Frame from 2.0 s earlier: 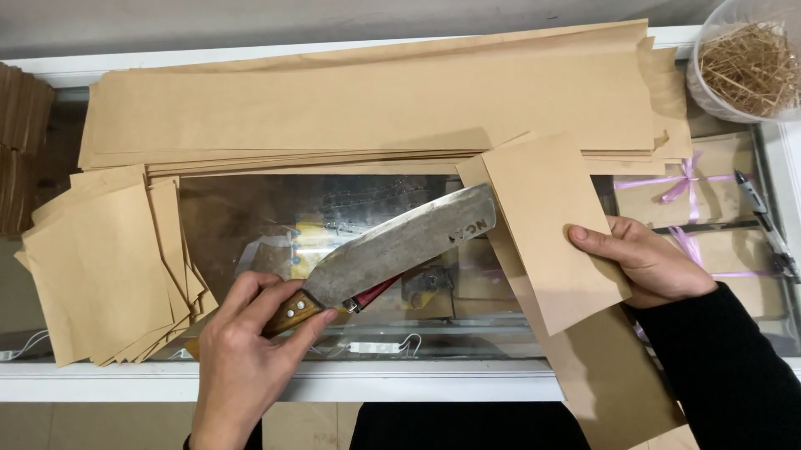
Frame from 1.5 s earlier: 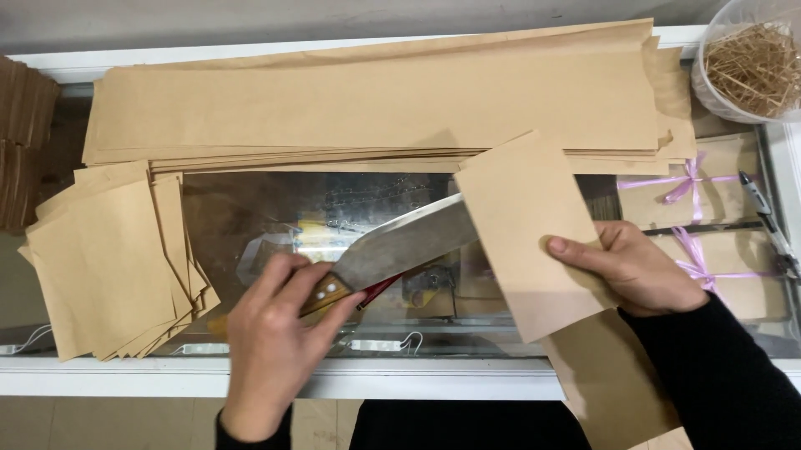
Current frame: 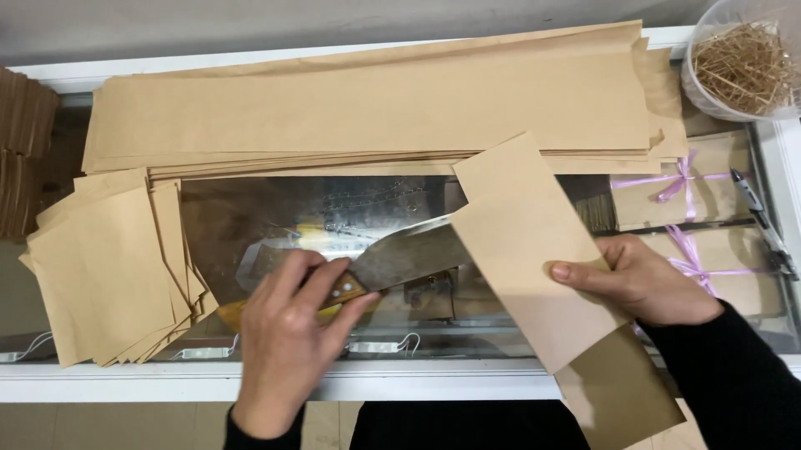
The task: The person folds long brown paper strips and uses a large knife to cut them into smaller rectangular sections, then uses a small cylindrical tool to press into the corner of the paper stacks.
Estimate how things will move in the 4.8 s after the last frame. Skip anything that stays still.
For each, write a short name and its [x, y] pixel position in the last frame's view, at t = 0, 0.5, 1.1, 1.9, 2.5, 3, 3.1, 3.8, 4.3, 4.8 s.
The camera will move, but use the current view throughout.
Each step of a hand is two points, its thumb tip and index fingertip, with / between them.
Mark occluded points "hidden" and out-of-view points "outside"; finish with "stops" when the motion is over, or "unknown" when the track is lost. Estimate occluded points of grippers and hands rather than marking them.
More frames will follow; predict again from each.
large knife with wooden handle: [382, 264] [404, 261] [408, 262] [376, 264] [383, 264] [378, 263] [393, 264] [411, 265] [404, 265] [401, 266]
folded brown paper piece: [538, 275] [522, 279] [519, 282] [539, 280] [533, 288] [537, 289] [528, 290] [514, 303] [518, 304] [524, 307]
left hand: [377, 299]/[345, 264] [394, 294]/[365, 262] [396, 294]/[370, 261] [370, 301]/[342, 263] [379, 301]/[349, 265] [371, 299]/[344, 262] [384, 300]/[355, 264] [407, 300]/[381, 262] [396, 300]/[367, 264] [393, 301]/[364, 263]
right hand: [553, 272]/[544, 287] [539, 277]/[553, 307] [538, 282]/[566, 309] [552, 277]/[582, 306] [545, 285]/[609, 290] [547, 290]/[624, 290] [542, 289]/[611, 290] [531, 303]/[530, 317] [536, 304]/[552, 322] [542, 309]/[571, 326]

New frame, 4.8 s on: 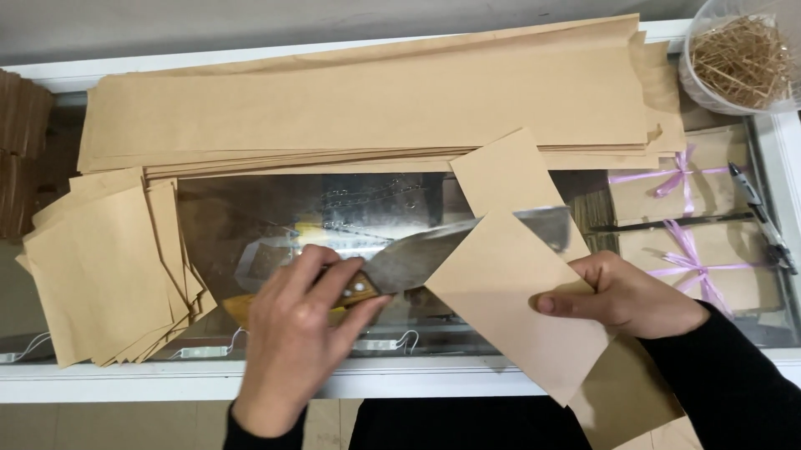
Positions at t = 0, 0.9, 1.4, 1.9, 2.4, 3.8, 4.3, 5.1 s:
large knife with wooden handle: [397, 264] [295, 239] stops
folded brown paper piece: [519, 304] [506, 275] [498, 274] [423, 229] [120, 264] [98, 277] stops
long brown paper strip: [611, 373] [611, 373] [611, 373] [611, 373] [611, 373] [510, 252] [434, 216] [524, 244]
left hand: [389, 299]/[360, 262] [300, 279]/[258, 265] [295, 278]/[244, 248] [338, 296]/[293, 234] [45, 322]/outside [444, 257]/[438, 244] [332, 213]/[342, 206] [537, 301]/[532, 245]
right hand: [539, 306]/[567, 322] [525, 283]/[591, 299] [513, 278]/[573, 298] [455, 281]/[469, 304] [434, 259]/[412, 250] [507, 223]/[522, 238] [575, 266]/[588, 280] [582, 240]/[570, 265]

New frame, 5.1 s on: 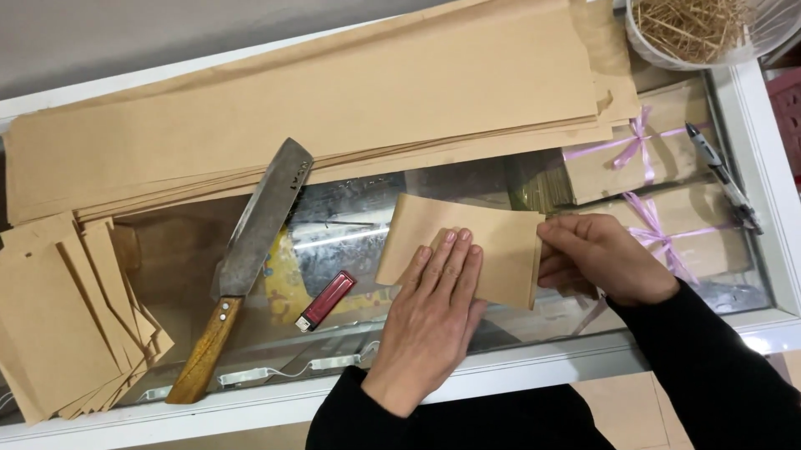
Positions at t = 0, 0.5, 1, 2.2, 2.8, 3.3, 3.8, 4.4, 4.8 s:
left hand: [490, 303]/[479, 245] [431, 275]/[410, 216] [410, 270]/[402, 220] [412, 270]/[407, 219] [411, 270]/[406, 220] [412, 271]/[405, 219] [412, 271]/[405, 219] [418, 272]/[408, 223] [419, 274]/[409, 227]
right hand: [537, 228]/[528, 254] [527, 240]/[550, 259] [529, 244]/[543, 261] [529, 242]/[543, 261] [526, 242]/[546, 260] [526, 241]/[545, 259] [526, 240]/[546, 259] [544, 232]/[549, 251] [427, 259]/[417, 238]

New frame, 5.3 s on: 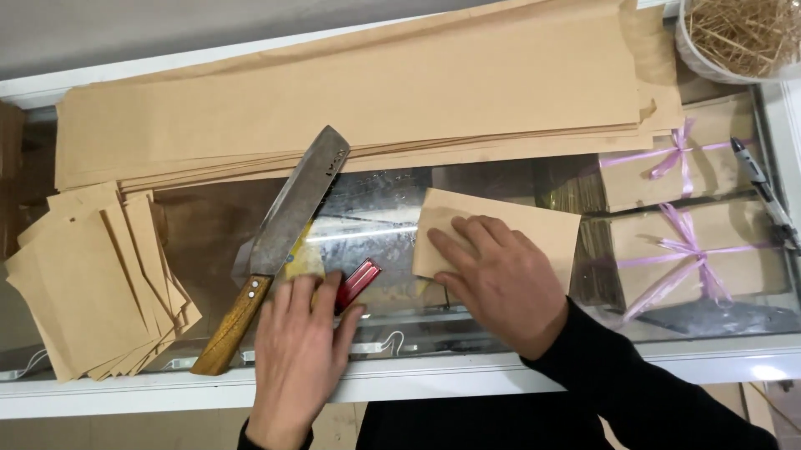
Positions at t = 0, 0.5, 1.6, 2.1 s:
red lighter: [355, 285] [382, 242] [421, 180] [414, 206]
left hand: [359, 308]/[334, 272] [388, 253]/[390, 226] [415, 188]/[419, 173] [410, 216]/[416, 201]

